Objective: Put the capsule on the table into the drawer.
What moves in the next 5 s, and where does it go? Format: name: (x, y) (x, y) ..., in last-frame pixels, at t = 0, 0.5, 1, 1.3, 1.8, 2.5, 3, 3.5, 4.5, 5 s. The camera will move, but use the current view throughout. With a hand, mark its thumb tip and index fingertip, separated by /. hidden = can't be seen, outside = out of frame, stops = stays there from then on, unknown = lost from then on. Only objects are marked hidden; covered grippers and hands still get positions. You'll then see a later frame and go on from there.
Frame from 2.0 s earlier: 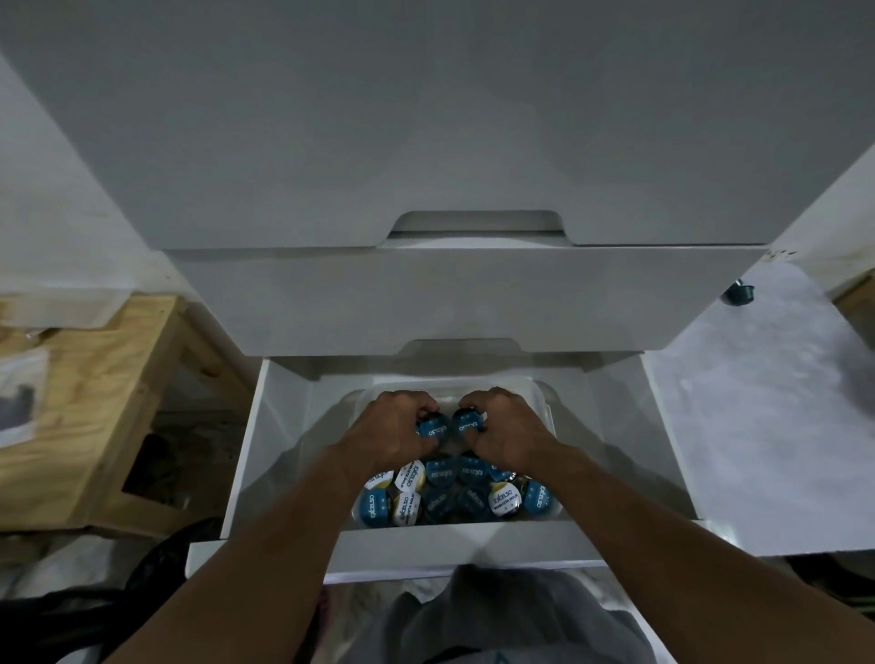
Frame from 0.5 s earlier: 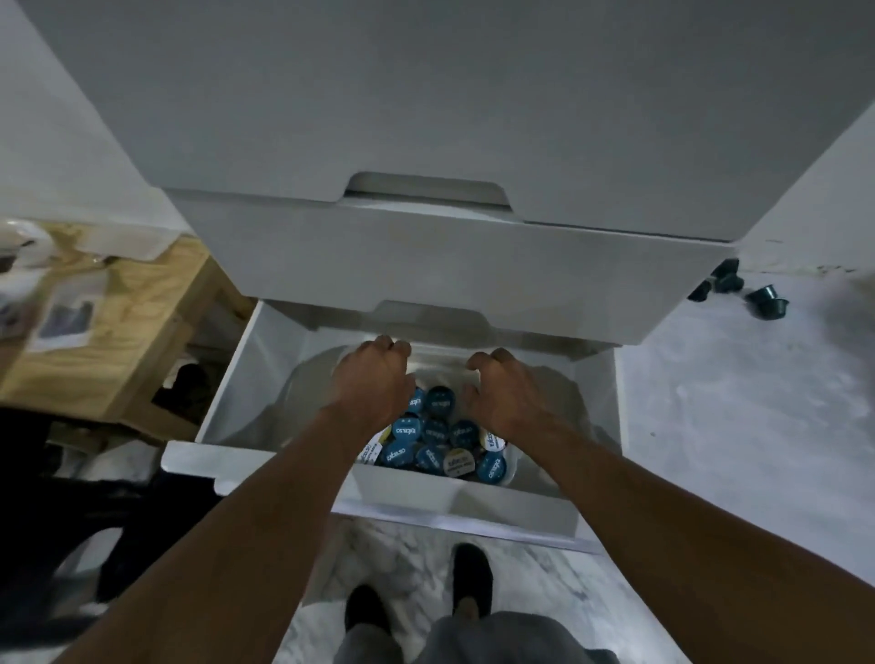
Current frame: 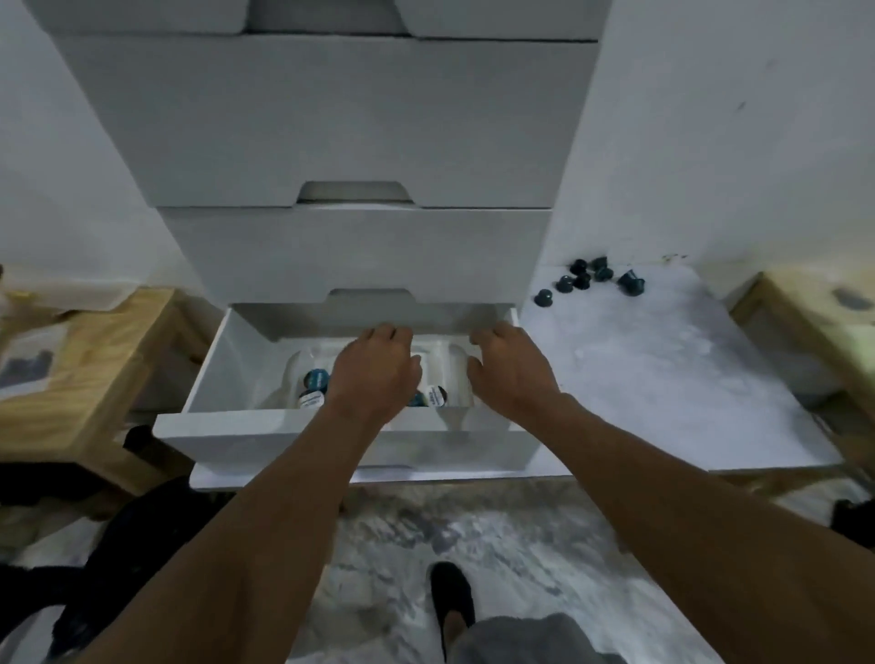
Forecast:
blue-lidded coffee capsule: (543, 297) (543, 297) (543, 297) (543, 297) (546, 295) (552, 292) (627, 298) (681, 356) (389, 407) (377, 354)
blue-lidded coffee capsule: (563, 285) (563, 285) (563, 285) (563, 285) (563, 285) (569, 281) (657, 285) (741, 333) (462, 376) (425, 345)
left hand: (416, 352)/(404, 334) (603, 336)/(590, 314) (671, 302)/(648, 290) (618, 288)/(598, 275) (565, 282)/(557, 274) (556, 290)/(550, 281) (634, 294)/(623, 282) (701, 349)/(669, 341) (401, 414)/(375, 372) (383, 364)/(372, 337)
right hand: (476, 355)/(477, 339) (653, 346)/(655, 332) (728, 309)/(719, 287) (666, 295)/(657, 278) (588, 276)/(577, 268) (577, 278)/(568, 278) (662, 286)/(644, 277) (730, 334)/(738, 319) (465, 391)/(452, 360) (427, 355)/(421, 335)

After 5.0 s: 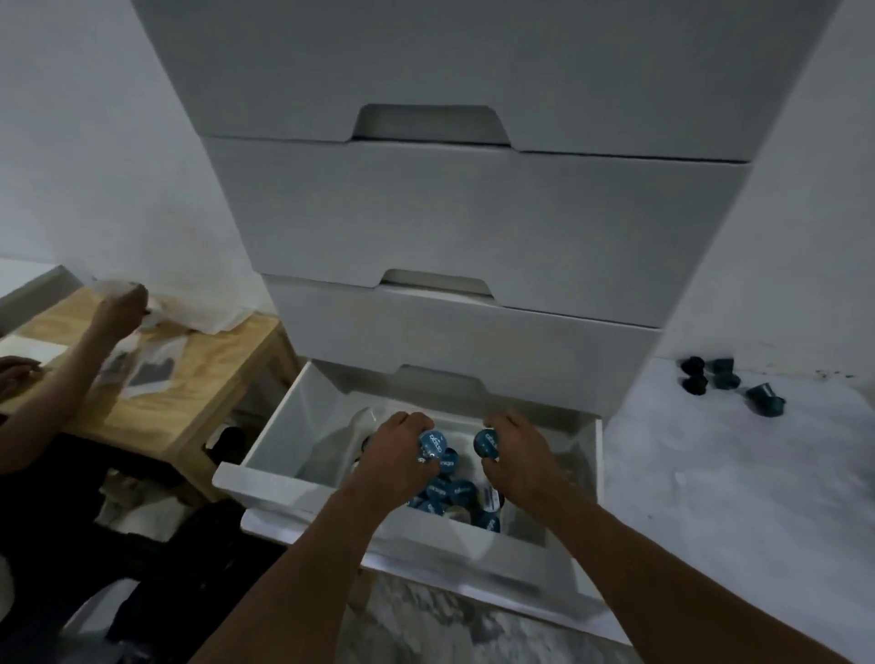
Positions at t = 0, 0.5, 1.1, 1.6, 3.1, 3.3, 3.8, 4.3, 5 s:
blue-lidded coffee capsule: (432, 444) (455, 437) (465, 451) (466, 454) hidden hidden (468, 466) stops
blue-lidded coffee capsule: (487, 442) (495, 447) (495, 459) (497, 461) (495, 471) stops
left hand: (436, 457)/(432, 422) (456, 450)/(463, 424) (466, 460)/(476, 432) (470, 462)/(476, 434) (490, 463)/(490, 444) (553, 493)/(551, 475) (775, 539)/(767, 509) outside (771, 368)/(774, 361)
right hand: (487, 454)/(484, 428) (493, 462)/(490, 439) (489, 469)/(495, 444) (491, 466)/(497, 446) (557, 465)/(548, 461) (637, 519)/(621, 486) (852, 572)/(837, 536) outside (810, 403)/(809, 397)

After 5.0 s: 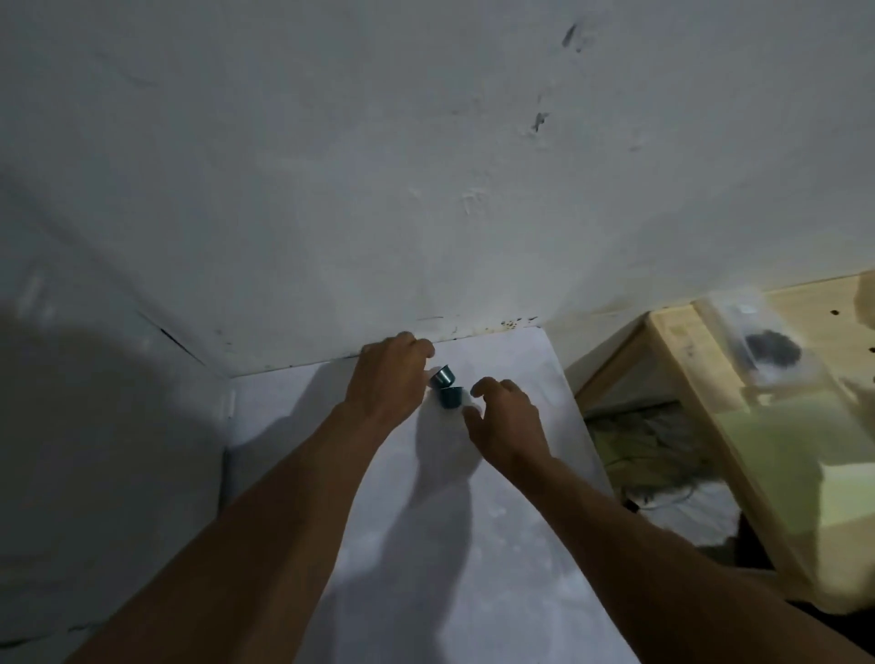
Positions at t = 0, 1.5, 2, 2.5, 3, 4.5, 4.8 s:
white-lidded green coffee capsule: (442, 376) (446, 415) (428, 468) outside outside outside outside
white-lidded green coffee capsule: (451, 397) (505, 421) (500, 453) outside outside outside outside
left hand: (422, 367)/(429, 351) (454, 431)/(450, 402) (448, 481)/(445, 440) outside outside outside outside
right hand: (466, 402)/(472, 384) (493, 424)/(508, 417) (493, 470)/(490, 426) outside/(303, 609) outside outside outside

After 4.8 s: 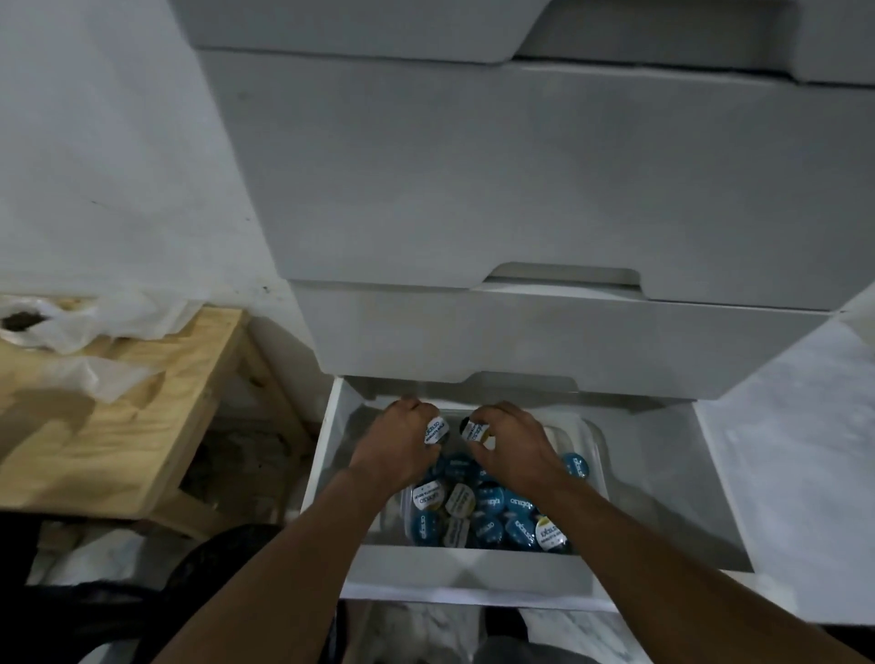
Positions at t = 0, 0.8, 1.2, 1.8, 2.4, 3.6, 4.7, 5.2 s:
white-lidded green coffee capsule: (435, 430) (447, 435) hidden hidden hidden (475, 451) stops
white-lidded green coffee capsule: (474, 430) (468, 435) (466, 437) (461, 435) hidden (516, 457) stops
left hand: (439, 442)/(439, 415) (441, 435)/(444, 417) (427, 434)/(434, 428) (422, 435)/(429, 423) (537, 441)/(528, 417) outside (753, 319)/(743, 313) (737, 330)/(725, 321)
right hand: (469, 439)/(471, 419) (472, 437)/(471, 425) (474, 440)/(468, 420) (468, 433)/(467, 416) (581, 449)/(596, 428) outside (771, 328)/(757, 315) (754, 335)/(747, 322)

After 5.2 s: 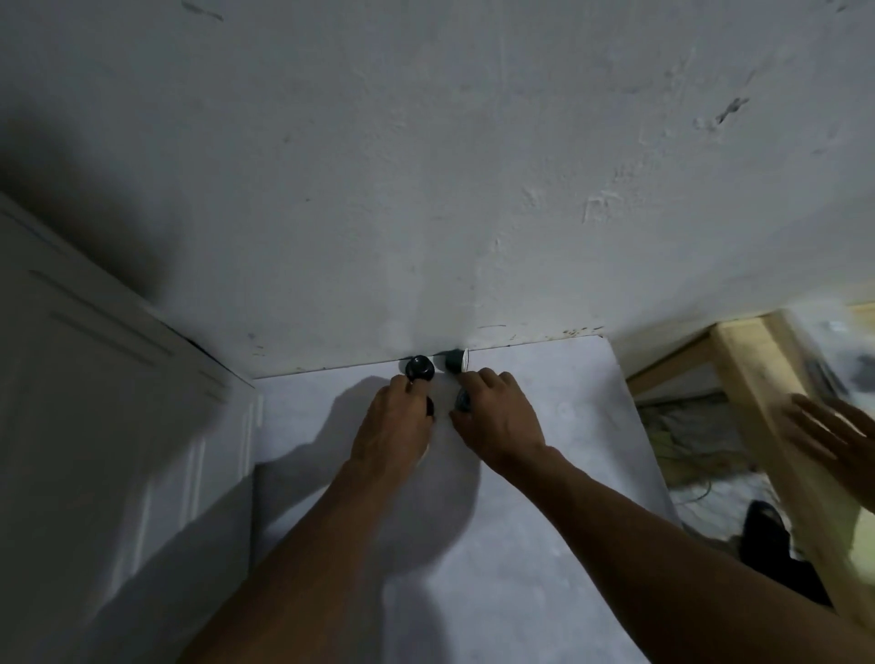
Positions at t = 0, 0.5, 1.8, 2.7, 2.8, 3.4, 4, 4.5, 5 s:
blue-lidded dark coffee capsule: (427, 407) (445, 440) outside outside outside outside outside outside outside
blue-lidded coffee capsule: (463, 401) (499, 442) outside outside outside outside outside outside outside
left hand: (431, 402)/(427, 380) (466, 447)/(447, 411) outside outside outside outside outside outside outside
right hand: (457, 404)/(461, 373) (487, 452)/(500, 420) outside outside outside outside outside outside outside

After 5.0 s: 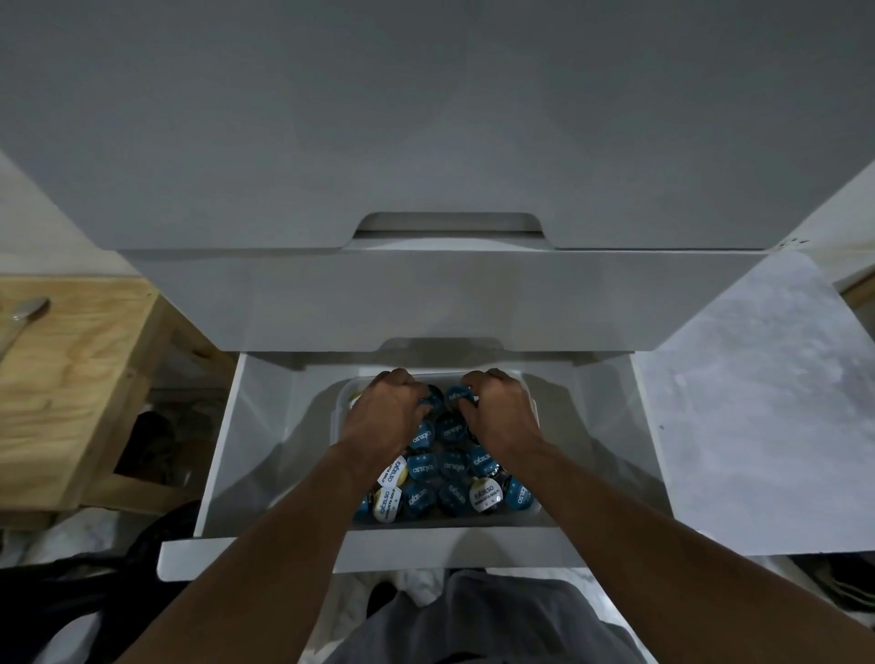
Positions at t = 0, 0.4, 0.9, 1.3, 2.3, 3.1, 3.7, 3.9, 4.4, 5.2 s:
blue-lidded dark coffee capsule: (670, 256) (670, 256) (670, 256) (670, 256) (670, 256) (670, 256) (674, 254) (675, 253) (662, 262) (722, 269)
white-lidded green coffee capsule: (697, 252) (697, 252) (697, 252) (697, 252) (697, 252) (697, 252) (695, 264) (695, 264) (695, 264) (764, 270)
left hand: (429, 395)/(430, 381) (430, 401)/(426, 385) (452, 402)/(444, 386) (601, 448)/(590, 414) (817, 377)/(811, 355) (691, 254)/(680, 260) (670, 282)/(676, 263) (672, 275)/(681, 259) (668, 266)/(659, 252) (743, 275)/(721, 247)
right hand: (461, 396)/(464, 379) (462, 397)/(468, 385) (510, 395)/(517, 383) (690, 470)/(699, 436) outside (742, 255)/(730, 239) (713, 261)/(701, 247) (707, 265)/(695, 248) (694, 261)/(688, 249) (773, 275)/(767, 250)

